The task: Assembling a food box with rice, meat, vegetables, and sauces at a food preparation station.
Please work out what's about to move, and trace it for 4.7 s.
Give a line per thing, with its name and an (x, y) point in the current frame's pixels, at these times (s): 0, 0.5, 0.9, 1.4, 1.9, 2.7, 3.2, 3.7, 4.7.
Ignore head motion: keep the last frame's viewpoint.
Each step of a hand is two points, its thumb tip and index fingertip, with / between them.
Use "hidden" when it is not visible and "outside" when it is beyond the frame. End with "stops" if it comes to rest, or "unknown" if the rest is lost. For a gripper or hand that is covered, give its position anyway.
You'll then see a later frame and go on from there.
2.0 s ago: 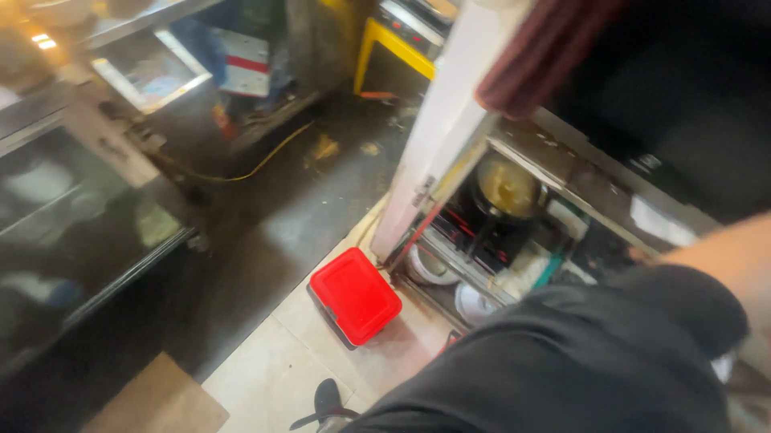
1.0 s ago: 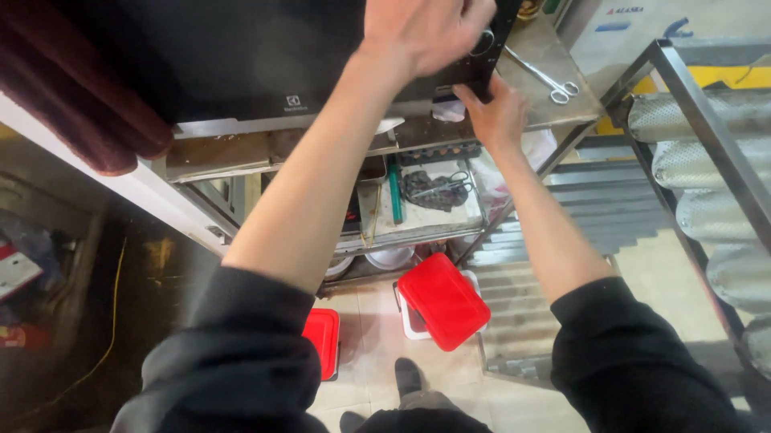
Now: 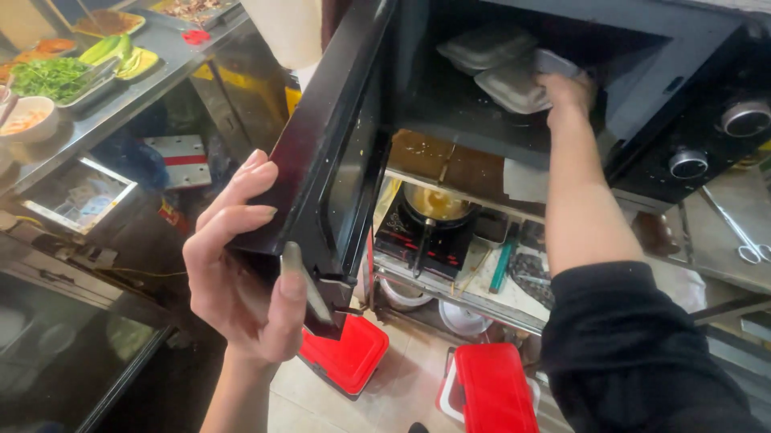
black microwave door: (325, 168) (306, 167) (306, 167) (306, 167) (306, 167) (396, 205) hidden hidden hidden
white foam clamshell box: (524, 84) (516, 85) (455, 201) (369, 349) (182, 360) (312, 385) (129, 353) (134, 232) (48, 59)
white foam clamshell box: (484, 48) (484, 48) (484, 48) (484, 53) (485, 70) (518, 81) hidden hidden hidden
left hand: (286, 259)/(260, 216) (469, 314)/(480, 303) (461, 191)/(453, 202) (365, 348)/(369, 344) (168, 363)/(189, 350) (299, 390)/(318, 369) (123, 345)/(171, 336) (113, 225)/(163, 241) (12, 77)/(51, 62)
right hand: (535, 75)/(561, 73) (539, 69)/(563, 71) (471, 168)/(470, 164) (516, 54)/(515, 42) (531, 52)/(546, 55) (545, 138)/(552, 115) unknown

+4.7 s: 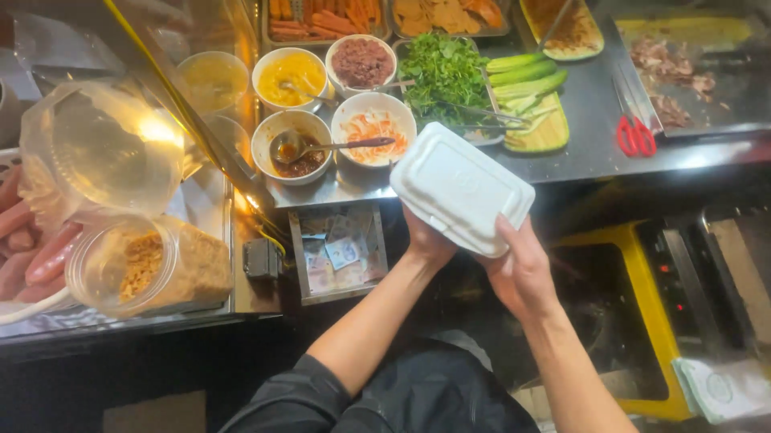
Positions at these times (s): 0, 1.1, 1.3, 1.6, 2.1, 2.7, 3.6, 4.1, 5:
white foam clamshell box: (461, 189) (387, 107) (340, 118) (319, 117) (311, 114) (312, 90) (320, 76) (317, 92) (326, 114)
long metal spoon: (376, 88) hidden hidden (372, 75) (377, 77) (392, 56) (432, 16) (428, 25) (403, 62)
scoop of pink pâté: hidden hidden hidden hidden hidden (352, 58) (370, 80) (364, 112) (361, 132)
left hand: (403, 158)/(460, 167) (420, 137)/(389, 134) (377, 151)/(351, 149) (339, 145)/(330, 146) (322, 143)/(317, 140) (304, 119)/(311, 106) (332, 115)/(321, 112) (322, 141)/(326, 118) (310, 147)/(321, 133)
right hand: (501, 222)/(508, 185) (444, 85)/(424, 90) (416, 105)/(407, 70) (377, 82)/(370, 79) (384, 77)/(377, 80) (426, 62)/(413, 58) (458, 9)/(442, 12) (451, 18)/(436, 21) (426, 50)/(415, 52)

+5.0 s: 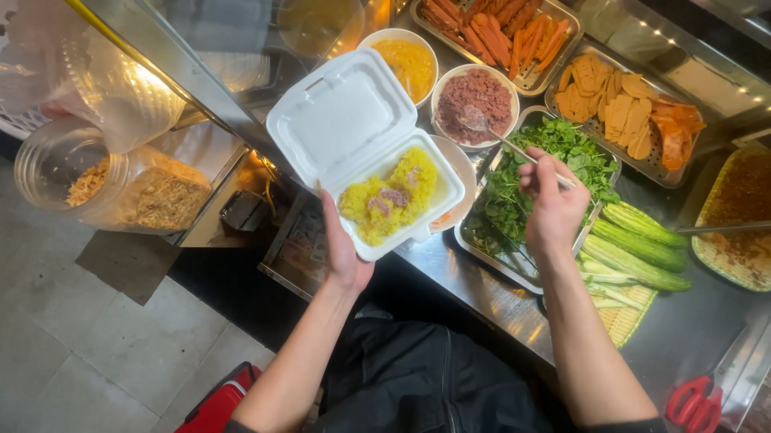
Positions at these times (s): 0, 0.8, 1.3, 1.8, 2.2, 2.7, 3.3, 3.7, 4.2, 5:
white foam clamshell box: (367, 156) (357, 139) (463, 167) (700, 359) (721, 367) (742, 337) outside outside (750, 397) (732, 383)
long metal spoon: (512, 147) (532, 145) (496, 147) (465, 148) stops
red-handled scissors: (706, 387) (706, 387) (706, 387) outside outside outside stops
scoop of pink pâté: (388, 200) (378, 196) (449, 228) (666, 388) (700, 396) (706, 371) (754, 418) hidden hidden (697, 419)
left hand: (316, 185)/(356, 165) (304, 175)/(351, 149) (391, 164)/(444, 165) (691, 330)/(644, 337) (694, 343)/(661, 358) (724, 335)/(668, 310) (747, 362)/(752, 360) (738, 380)/(712, 371) (706, 375)/(710, 385) (685, 354)/(673, 332)
right hand: (541, 159)/(530, 150) (554, 159)/(543, 148) (605, 255)/(605, 242) (662, 431)/(706, 419) outside outside outside outside outside outside

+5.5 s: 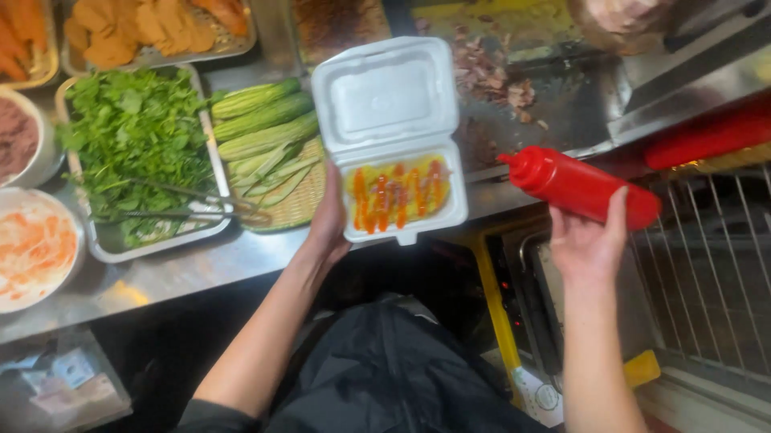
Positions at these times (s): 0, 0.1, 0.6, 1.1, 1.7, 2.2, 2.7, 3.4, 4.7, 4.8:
white foam clamshell box: (392, 144) (383, 144) (294, 150) (380, 150) stops
red-handled scissors: (442, 171) (442, 171) (442, 171) (446, 237) (449, 226) (417, 232) (392, 244) (407, 239) (420, 244) (418, 242)
red squeeze bottle: (581, 188) (597, 174) hidden hidden hidden hidden hidden hidden hidden hidden
cucumber strip: hidden hidden hidden hidden hidden hidden (267, 150) (296, 142) (377, 184) (376, 183)
scoop of pink pâté: (388, 192) (379, 189) (303, 197) hidden hidden hidden hidden hidden hidden hidden
left hand: (328, 157)/(360, 158) (320, 146)/(368, 153) (237, 168)/(287, 157) (336, 161)/(358, 162) (302, 165)/(296, 172) (301, 159)/(310, 147) (276, 152)/(277, 138) (301, 154)/(306, 141) (371, 177)/(366, 181) (367, 181)/(361, 182)
right hand: (628, 188)/(593, 188) (639, 182)/(585, 182) (511, 174)/(501, 172) (457, 259)/(467, 220) (466, 257)/(475, 218) (437, 263)/(439, 217) (413, 272)/(409, 224) (416, 275)/(414, 231) (416, 252)/(406, 258) (412, 250)/(406, 262)

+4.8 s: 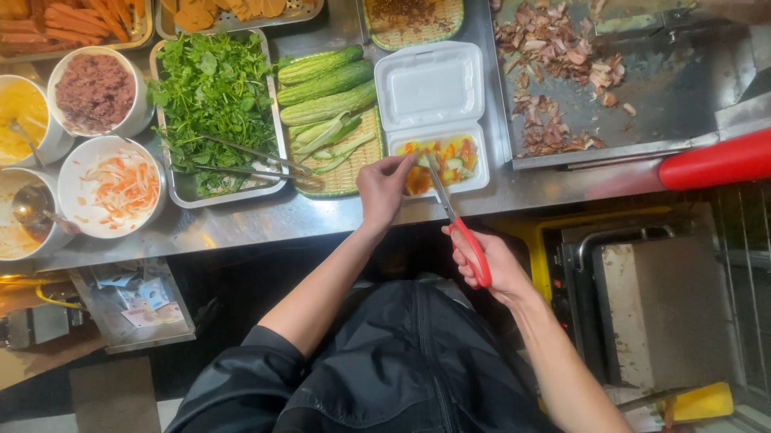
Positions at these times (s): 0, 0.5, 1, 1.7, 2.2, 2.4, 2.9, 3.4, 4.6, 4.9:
white foam clamshell box: (432, 124) (432, 126) (414, 127) (32, 249) outside outside outside outside outside outside
red-handled scissors: (457, 223) (498, 158) (495, 142) (418, 173) stops
metal tongs: (255, 162) (255, 162) (255, 162) (296, 156) (230, 150) (177, 177) (160, 164) (129, 157) (107, 163) (240, 66)
bunch of shredded pickled carrot and radish: hidden hidden hidden hidden hidden hidden (89, 193) (37, 203) (18, 270) (43, 228)
left hand: (415, 155)/(409, 157) (389, 153)/(393, 167) (364, 138)/(390, 141) outside/(53, 238) outside outside outside outside outside outside/(2, 218)
right hand: (451, 231)/(445, 242) (474, 170)/(505, 154) (480, 152)/(482, 137) (326, 171)/(324, 149) (236, 188)/(234, 149) (178, 206)/(172, 178) (154, 188)/(145, 172) (123, 189)/(109, 170) (97, 214)/(79, 163) (232, 94)/(252, 69)

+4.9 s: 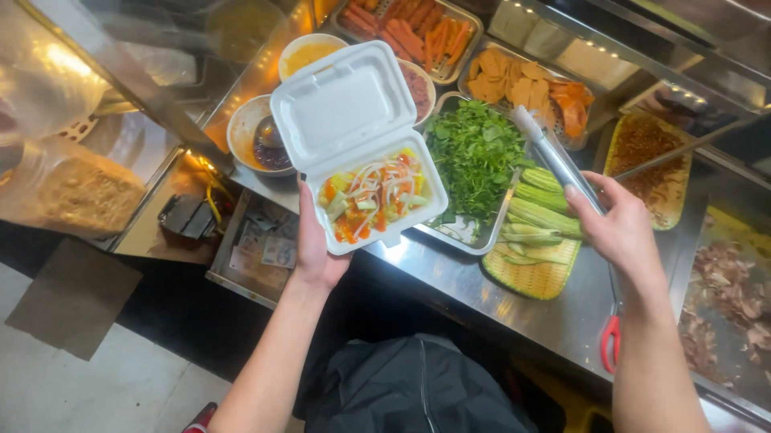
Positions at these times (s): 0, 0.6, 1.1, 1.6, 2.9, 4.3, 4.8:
white foam clamshell box: (359, 150) (422, 119) (399, 103) (330, 86) (459, 125) (523, 205) (513, 206)
red-handled scissors: (613, 325) (613, 325) (613, 325) (613, 325) (613, 325) (691, 304) (648, 277)
metal tongs: (557, 162) (569, 114) (489, 155) (453, 70) (646, 216) (589, 298) (589, 298)
bunch of shredded pickled carrot and radish: (378, 185) (447, 149) (435, 120) (369, 109) (502, 156) (559, 242) (552, 237)
pale pork roll slice: hidden (552, 93) (422, 133) (348, 123) (467, 169) (531, 250) (528, 251)
reddish sausage strip: hidden hidden hidden (418, 51) (487, 160) (549, 247) (545, 247)
left hand: (300, 181)/(345, 155) (373, 143)/(408, 131) (350, 128)/(386, 113) (272, 113)/(322, 99) (408, 156)/(434, 137) (476, 231)/(498, 219) (470, 234)/(490, 219)
right hand: (568, 187)/(575, 175) (561, 133)/(570, 132) (525, 182)/(516, 153) (457, 88)/(476, 80) (674, 269)/(684, 226) (674, 340)/(697, 300) (640, 315)/(680, 286)

